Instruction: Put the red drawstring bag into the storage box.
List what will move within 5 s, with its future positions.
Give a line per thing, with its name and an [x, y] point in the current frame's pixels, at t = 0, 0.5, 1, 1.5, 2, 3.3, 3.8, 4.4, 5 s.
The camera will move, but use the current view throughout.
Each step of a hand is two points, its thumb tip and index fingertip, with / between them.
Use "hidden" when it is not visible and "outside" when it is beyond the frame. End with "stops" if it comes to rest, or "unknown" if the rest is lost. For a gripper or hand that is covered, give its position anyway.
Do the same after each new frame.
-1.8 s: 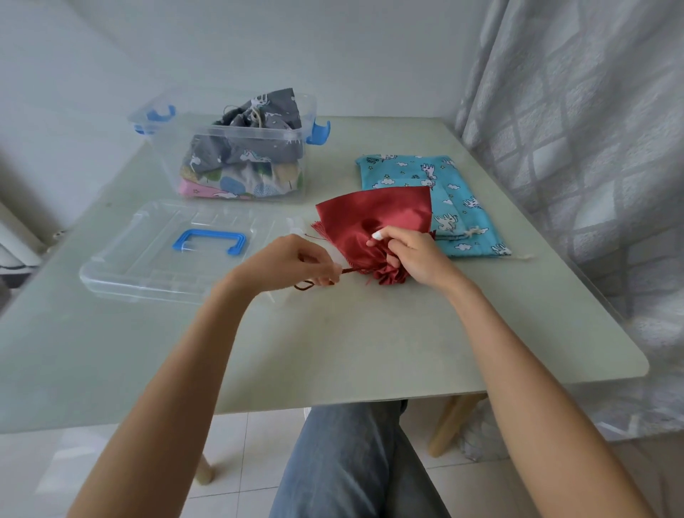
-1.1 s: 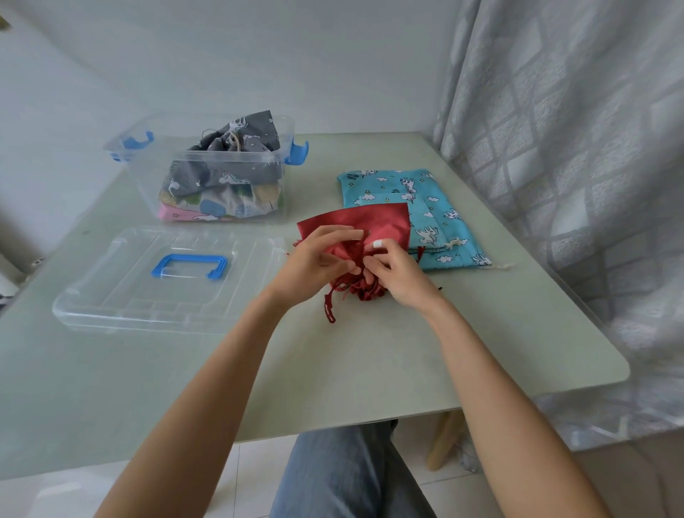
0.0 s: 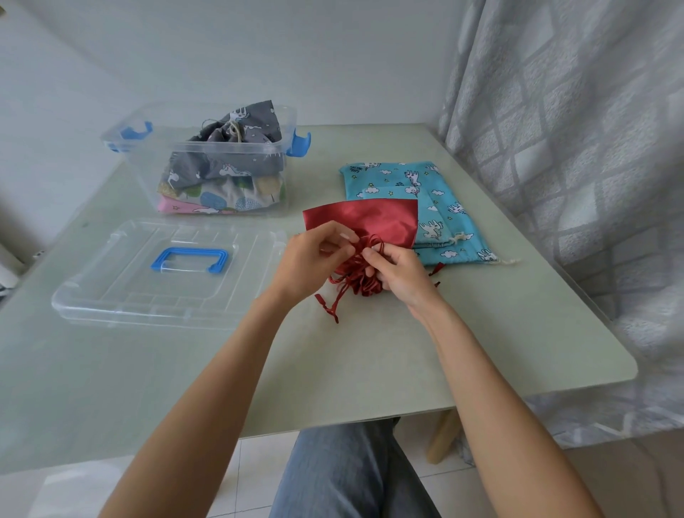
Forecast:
red satin drawstring bag: [363, 230] [364, 232] [357, 241] [354, 240] [359, 250] [351, 245] [349, 247] [354, 248] [333, 246]
left hand: [351, 248]/[356, 241] [348, 236]/[351, 222] [367, 275]/[360, 278] [359, 257]/[359, 262] [361, 260]/[357, 269] [320, 245]/[335, 225] [360, 270]/[356, 269] [348, 265]/[353, 256] [306, 250]/[315, 247]
right hand: [364, 250]/[360, 260] [362, 247]/[358, 254] [370, 256]/[365, 264] [365, 258]/[361, 253] [364, 255]/[357, 245] [381, 251]/[373, 257] [372, 253]/[374, 260] [371, 264]/[372, 250] [388, 259]/[392, 246]

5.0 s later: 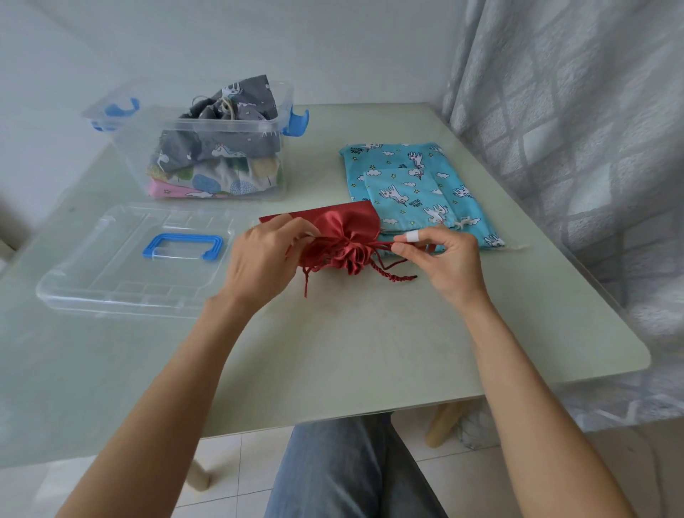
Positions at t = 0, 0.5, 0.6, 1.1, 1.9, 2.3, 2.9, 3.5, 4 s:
red satin drawstring bag: [333, 231] [320, 223] [323, 231] [317, 241] [224, 54] outside [191, 85] [197, 101] [199, 104]
left hand: [305, 235]/[314, 232] [314, 256]/[321, 253] [322, 258]/[328, 246] [301, 222]/[302, 198] [228, 91]/[199, 41] outside [143, 70]/[129, 38] [192, 84]/[201, 85] [323, 179]/[329, 172]
right hand: [392, 245]/[396, 231] [403, 261]/[401, 247] [408, 263]/[400, 236] [347, 263]/[349, 223] [279, 65]/[278, 51] outside [225, 76]/[230, 64] [218, 86]/[220, 97] [369, 187]/[361, 182]

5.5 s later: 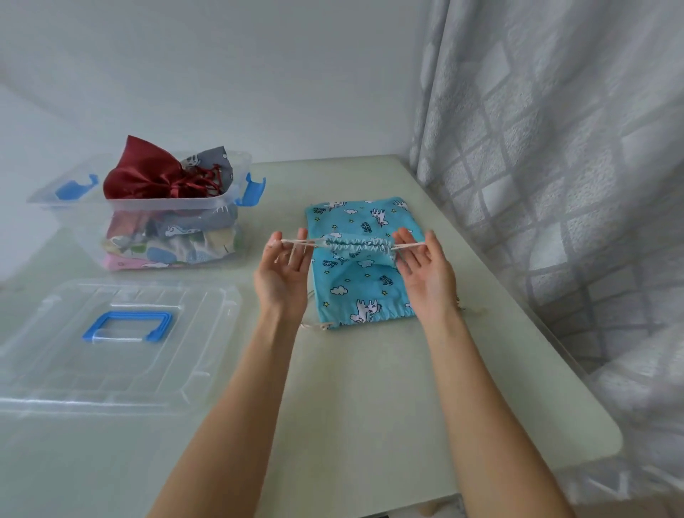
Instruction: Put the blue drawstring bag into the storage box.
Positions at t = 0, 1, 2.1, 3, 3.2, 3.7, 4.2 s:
small blue unicorn drawstring bag: [358, 256] [348, 274] [331, 282] [352, 282] [355, 285] [349, 287] [345, 286]
left hand: [288, 243]/[284, 234] [315, 298]/[310, 299] [270, 233]/[272, 209] [323, 242]/[345, 257] [342, 266]/[356, 272] [342, 288]/[350, 277] [309, 268]/[310, 268]
right hand: [424, 231]/[414, 241] [411, 249]/[414, 274] [298, 249]/[295, 266] [357, 244]/[350, 257] [353, 258]/[353, 261] [344, 278]/[350, 267] [360, 273]/[357, 262]

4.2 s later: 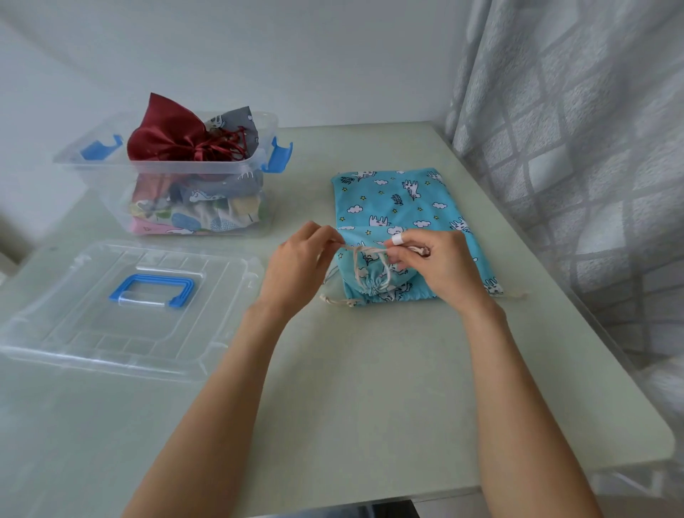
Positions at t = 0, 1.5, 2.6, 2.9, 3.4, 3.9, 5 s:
small blue unicorn drawstring bag: [374, 262] [370, 270] [357, 270] [364, 267] [365, 269] [364, 271] [351, 279]
left hand: [337, 242]/[338, 242] [350, 316]/[349, 311] [334, 327]/[346, 299] [341, 309]/[356, 276] [342, 294]/[345, 285] [346, 299]/[345, 295] [348, 302]/[343, 303]
right hand: [391, 249]/[389, 237] [398, 314]/[406, 311] [351, 297]/[364, 287] [356, 290]/[352, 292] [351, 295]/[359, 304] [354, 296]/[360, 305] [353, 310]/[360, 308]

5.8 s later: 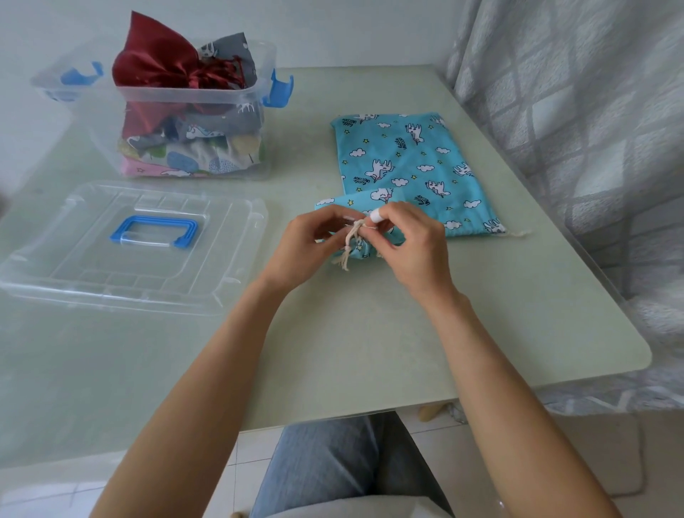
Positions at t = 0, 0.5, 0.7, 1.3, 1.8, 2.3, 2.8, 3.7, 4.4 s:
small blue unicorn drawstring bag: [357, 211] [357, 213] [358, 215] [360, 234] [358, 234] [360, 251] [355, 247] outside [171, 68]
left hand: [353, 229]/[362, 224] [334, 225]/[335, 223] [333, 227]/[329, 223] [327, 233]/[330, 241] [315, 229]/[314, 232] [348, 273]/[352, 275] [340, 219]/[335, 189] [121, 38]/[110, 2] [178, 76]/[176, 38]
right hand: [365, 224]/[377, 223] [368, 219]/[383, 222] [373, 226]/[390, 228] [372, 258]/[380, 241] [368, 269]/[366, 260] [392, 275]/[393, 254] [367, 268]/[396, 227] outside [193, 62]/[200, 44]

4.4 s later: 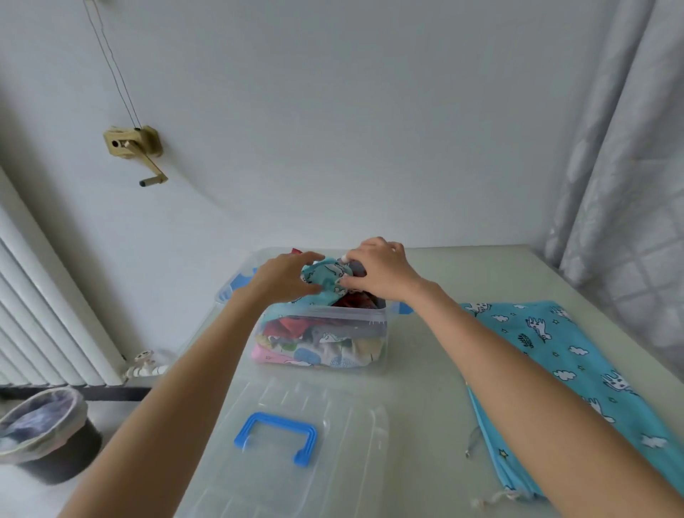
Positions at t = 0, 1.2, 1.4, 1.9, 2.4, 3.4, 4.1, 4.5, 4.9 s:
small blue unicorn drawstring bag: [318, 283] [304, 276] stops
large blue unicorn drawstring bag: [566, 379] [533, 385] [537, 389] [542, 379] [544, 405] [541, 385] [528, 382] [533, 390] [547, 409]
left hand: [320, 285]/[322, 255] [447, 419]/[448, 421] [441, 417]/[435, 423] [386, 375]/[392, 372] [448, 409]/[464, 421] [439, 403]/[450, 418] [376, 420]/[406, 392] [430, 431]/[426, 421] [466, 422]/[461, 416]
right hand: [337, 278]/[341, 261] [590, 469]/[606, 429] [607, 470]/[646, 454] outside [609, 446]/[608, 451] [640, 438]/[636, 442] [490, 415]/[491, 393] [476, 417]/[481, 419] [469, 431]/[470, 439]

